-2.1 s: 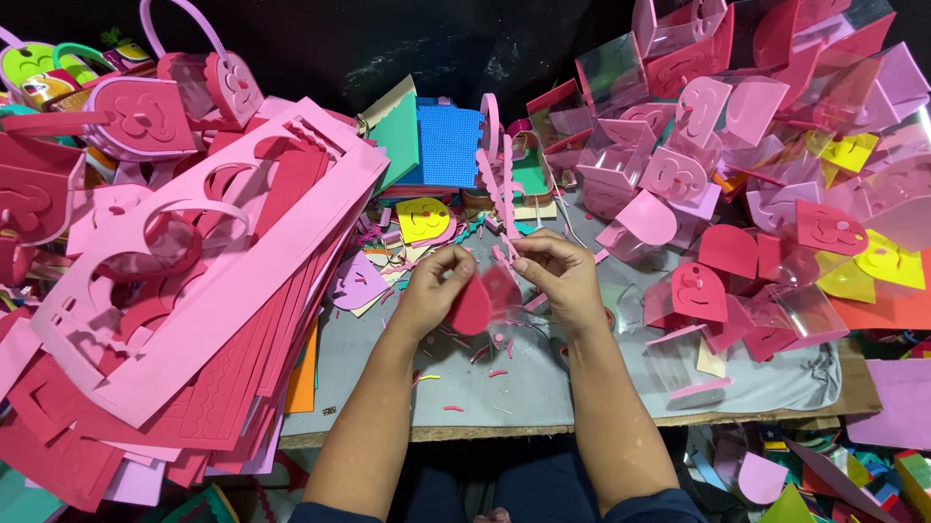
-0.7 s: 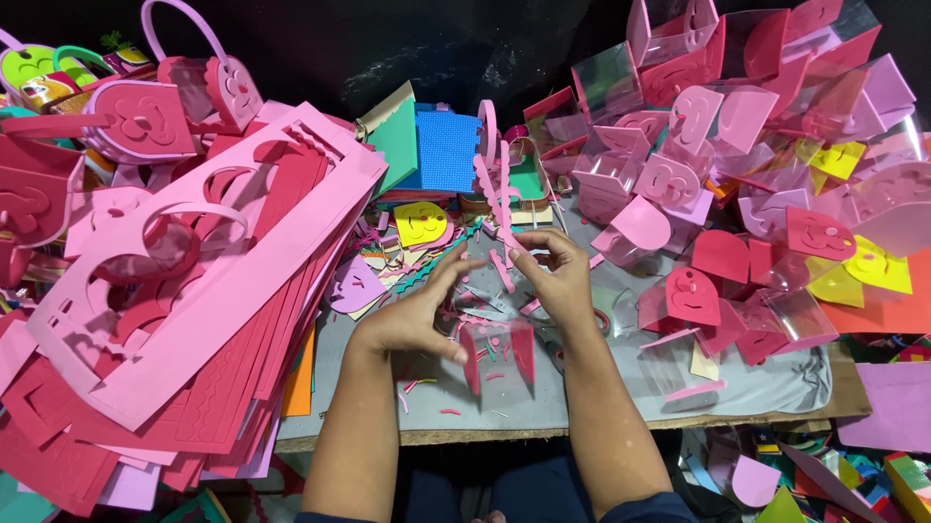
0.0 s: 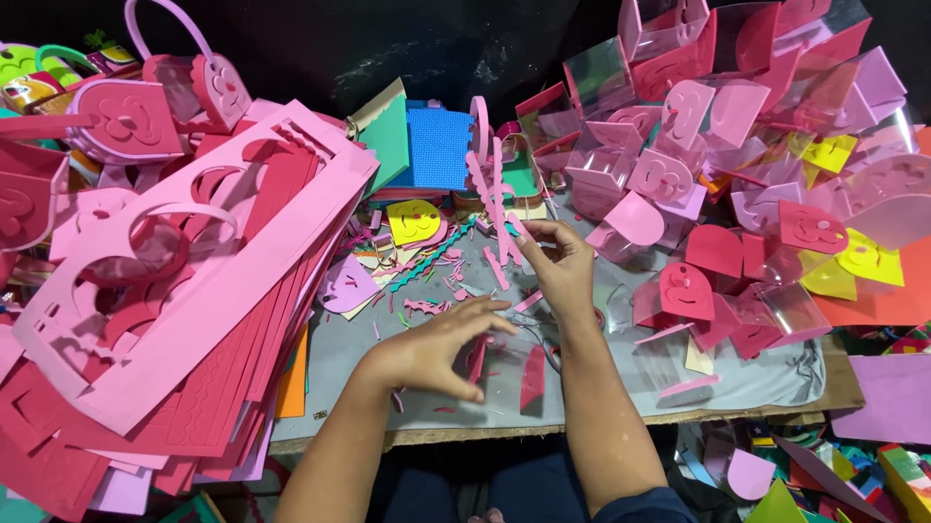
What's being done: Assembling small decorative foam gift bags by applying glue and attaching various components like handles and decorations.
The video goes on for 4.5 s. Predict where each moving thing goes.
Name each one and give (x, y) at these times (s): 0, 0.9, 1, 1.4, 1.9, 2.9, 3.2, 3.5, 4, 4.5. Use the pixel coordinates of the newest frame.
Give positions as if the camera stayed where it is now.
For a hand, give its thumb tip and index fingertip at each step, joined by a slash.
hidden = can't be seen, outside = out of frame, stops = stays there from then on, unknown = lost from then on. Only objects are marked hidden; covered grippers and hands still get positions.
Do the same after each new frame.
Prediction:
red foam and clear plastic gift bag: (505, 372) (495, 331) (509, 323) (476, 298) (484, 288) (482, 298) stops
pink scalloped foam strip: (516, 228) (527, 221) (527, 220) (531, 222) (509, 236) (475, 278) stops
left hand: (482, 405)/(511, 332) (468, 354)/(493, 316) (479, 344)/(485, 329) (472, 310)/(466, 301) (475, 283)/(477, 282) (453, 282)/(464, 277) (455, 282)/(465, 277) (456, 283)/(466, 280) (456, 283)/(466, 279) (466, 291)/(467, 278)
right hand: (516, 238)/(523, 226) (523, 233)/(531, 219) (522, 232)/(531, 218) (525, 231)/(534, 217) (510, 242)/(515, 225) (479, 284)/(473, 271) stops

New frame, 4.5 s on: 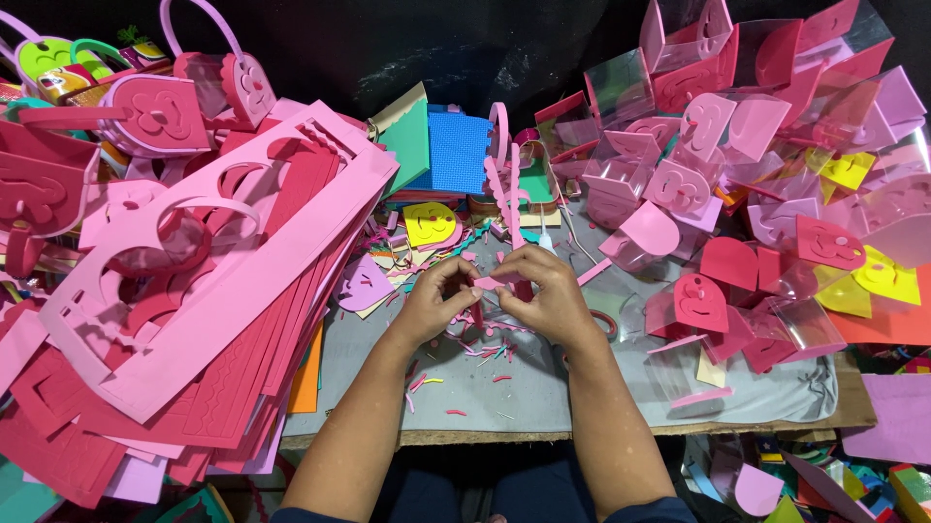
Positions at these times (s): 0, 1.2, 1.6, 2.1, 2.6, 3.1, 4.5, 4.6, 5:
red foam and clear plastic gift bag: (499, 302) (497, 300) (496, 300) (497, 300) (496, 300) (497, 300) (497, 288) (497, 284) (495, 279)
pink scalloped foam strip: (492, 283) (494, 281) (497, 278) (498, 280) (498, 281) (499, 281) (494, 271) (493, 267) (491, 261)
right hand: (497, 287)/(490, 275) (502, 289)/(497, 269) (510, 289)/(506, 267) (513, 286)/(506, 273) (513, 286)/(507, 274) (512, 286)/(506, 273) (522, 268)/(522, 247) (525, 267)/(530, 235) (512, 272)/(518, 232)

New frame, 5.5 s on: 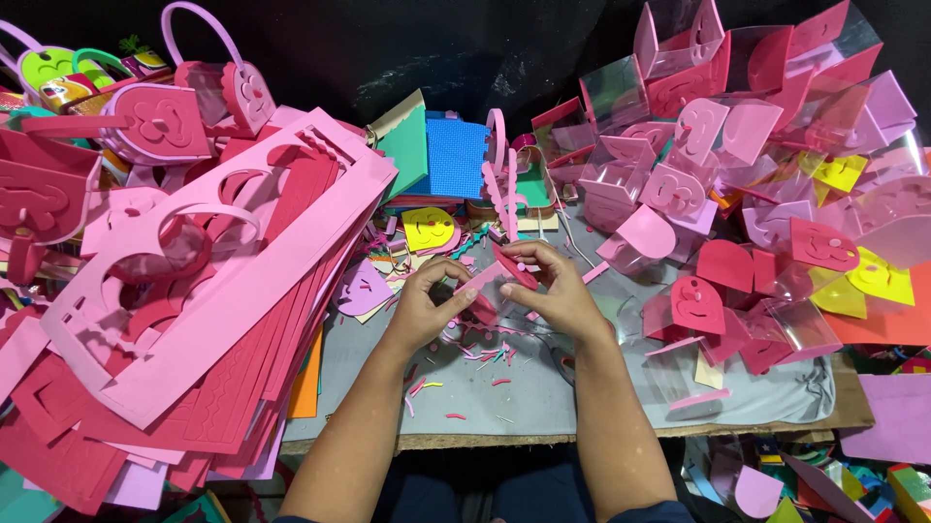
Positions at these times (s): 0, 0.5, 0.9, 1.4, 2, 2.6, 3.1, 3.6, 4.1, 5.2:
red foam and clear plastic gift bag: (492, 288) (482, 289) (473, 287) (471, 287) (489, 264) (467, 257) (468, 255) (471, 254) (473, 261) (492, 263)
pink scalloped foam strip: (479, 280) (464, 283) (453, 283) (456, 279) (492, 241) (490, 267) (492, 271) (495, 266) (490, 262) (459, 266)
left hand: (477, 291)/(470, 285) (474, 283)/(468, 272) (473, 278)/(466, 267) (468, 280)/(463, 278) (453, 272)/(443, 234) (484, 291)/(429, 232) (480, 288)/(435, 236) (479, 291)/(444, 245) (486, 289)/(434, 235) (464, 271)/(460, 258)
right hand: (499, 291)/(503, 251) (488, 296)/(488, 256) (475, 296)/(469, 258) (470, 302)/(462, 263) (513, 258)/(519, 217) (491, 281)/(521, 220) (478, 293)/(535, 218) (481, 292)/(533, 222) (492, 278)/(532, 217) (483, 293)/(515, 225)

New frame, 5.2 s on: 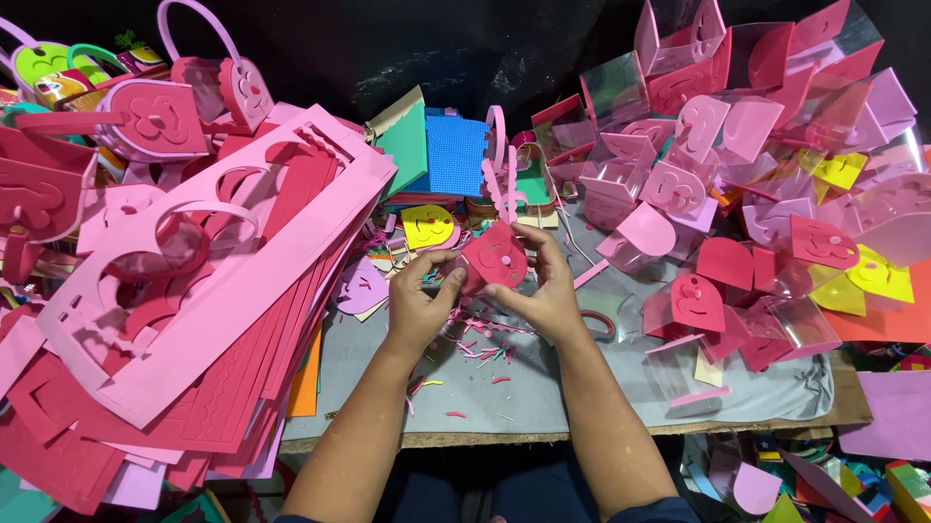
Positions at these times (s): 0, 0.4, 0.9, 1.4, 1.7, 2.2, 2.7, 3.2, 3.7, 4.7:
red foam and clear plastic gift bag: (490, 261) (493, 270) (483, 262) (494, 257) (494, 258) (493, 260) (480, 267) (469, 265) (474, 267) (475, 249)
pink scalloped foam strip: (457, 264) (464, 270) (451, 267) (470, 246) (466, 250) (466, 254) (453, 279) (449, 282) (461, 276) (505, 273)
left hand: (462, 269)/(459, 256) (471, 275)/(469, 270) (450, 257)/(454, 260) (463, 271)/(464, 268) (463, 276)/(464, 278) (465, 274)/(467, 280) (467, 275)/(455, 267) (459, 273)/(451, 276) (445, 262)/(468, 252) (445, 264)/(452, 245)
right hand: (481, 291)/(513, 223) (499, 272)/(521, 226) (483, 287)/(516, 222) (501, 266)/(526, 221) (494, 273)/(519, 222) (493, 275)/(519, 223) (480, 301)/(500, 227) (473, 301)/(497, 226) (487, 277)/(504, 226) (505, 277)/(515, 222)

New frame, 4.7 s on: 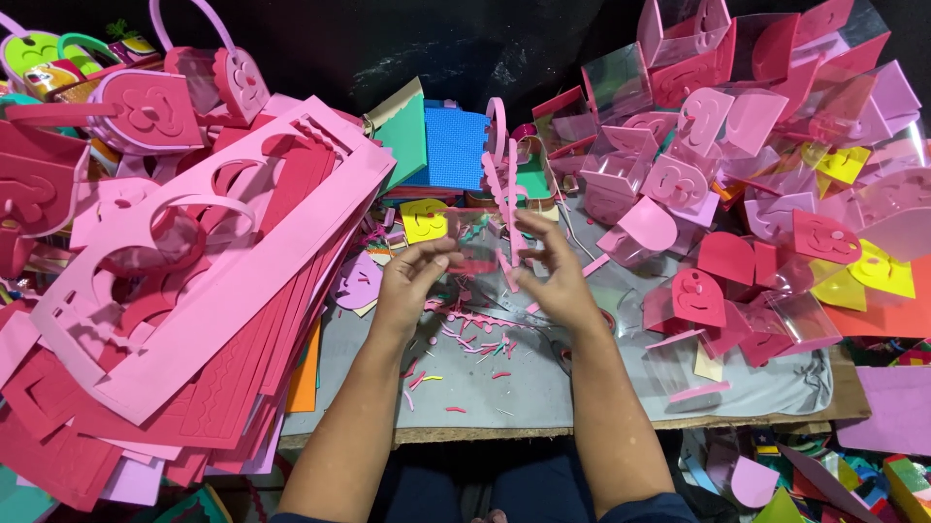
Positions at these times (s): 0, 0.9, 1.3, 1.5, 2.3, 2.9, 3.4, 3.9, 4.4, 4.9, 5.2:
red foam and clear plastic gift bag: (476, 243) (454, 236) (460, 237) (469, 244) (466, 244) (469, 245) (465, 245) (469, 246) (454, 249) stops
pink scalloped foam strip: hidden (509, 253) (512, 234) (494, 232) (464, 256) (461, 259) (455, 260) (459, 262) (476, 246) (456, 260) (451, 261)
left hand: (445, 258)/(452, 239) (432, 247)/(446, 222) (453, 258)/(453, 225) (472, 271)/(465, 234) (464, 266)/(468, 230) (458, 259)/(462, 226) (454, 260)/(457, 227) (459, 260)/(457, 227) (451, 263)/(441, 253) (451, 259)/(445, 251) (445, 259)/(438, 248)
right hand: (506, 272)/(516, 216) (532, 253)/(529, 245) (536, 243)/(532, 233) (504, 257)/(488, 251) (477, 274)/(471, 273) (501, 261)/(494, 256) (473, 277)/(478, 271) (475, 278)/(481, 274) (490, 266)/(490, 271) (514, 252)/(515, 244) (535, 261)/(557, 232)

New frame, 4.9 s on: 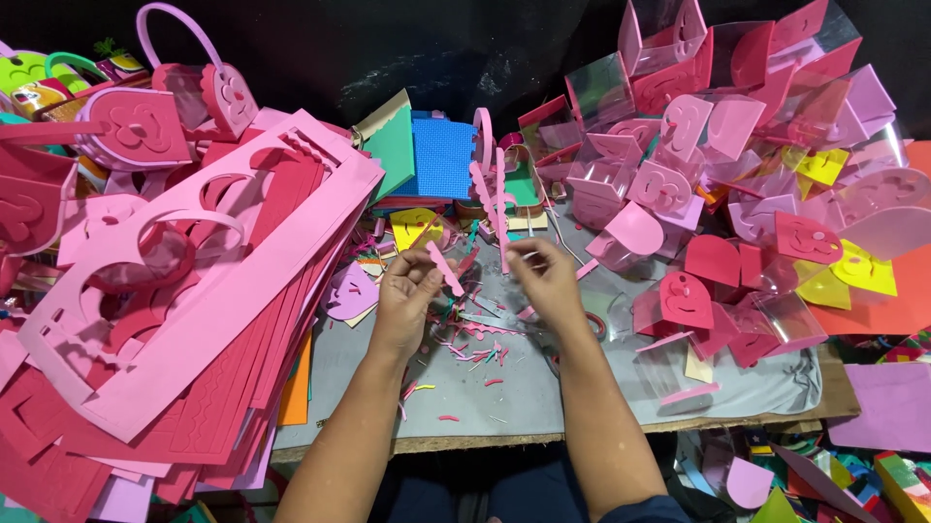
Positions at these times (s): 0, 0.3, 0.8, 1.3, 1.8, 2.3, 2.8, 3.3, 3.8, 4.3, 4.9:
pink scalloped foam strip: (444, 269) (439, 269) (440, 271) (448, 276) (450, 277) (451, 277) (453, 278) (455, 280) stops
small white glue bottle: (532, 257) (532, 255) (545, 242) (542, 245) (539, 247) (537, 247) (545, 244) (546, 245) (549, 246) stops
left hand: (439, 268)/(433, 260) (433, 268)/(426, 257) (433, 268)/(429, 256) (442, 272)/(440, 260) (444, 273)/(441, 261) (444, 274)/(442, 262) (446, 274)/(444, 262) (449, 275)/(448, 262) stops
right hand: (502, 259)/(503, 250) (523, 267)/(545, 237) (552, 240)/(548, 226) (550, 239)/(541, 231) (547, 241)/(536, 237) (545, 241)/(534, 237) (553, 236)/(544, 233) (553, 238)/(546, 233) (556, 241)/(548, 237) stops

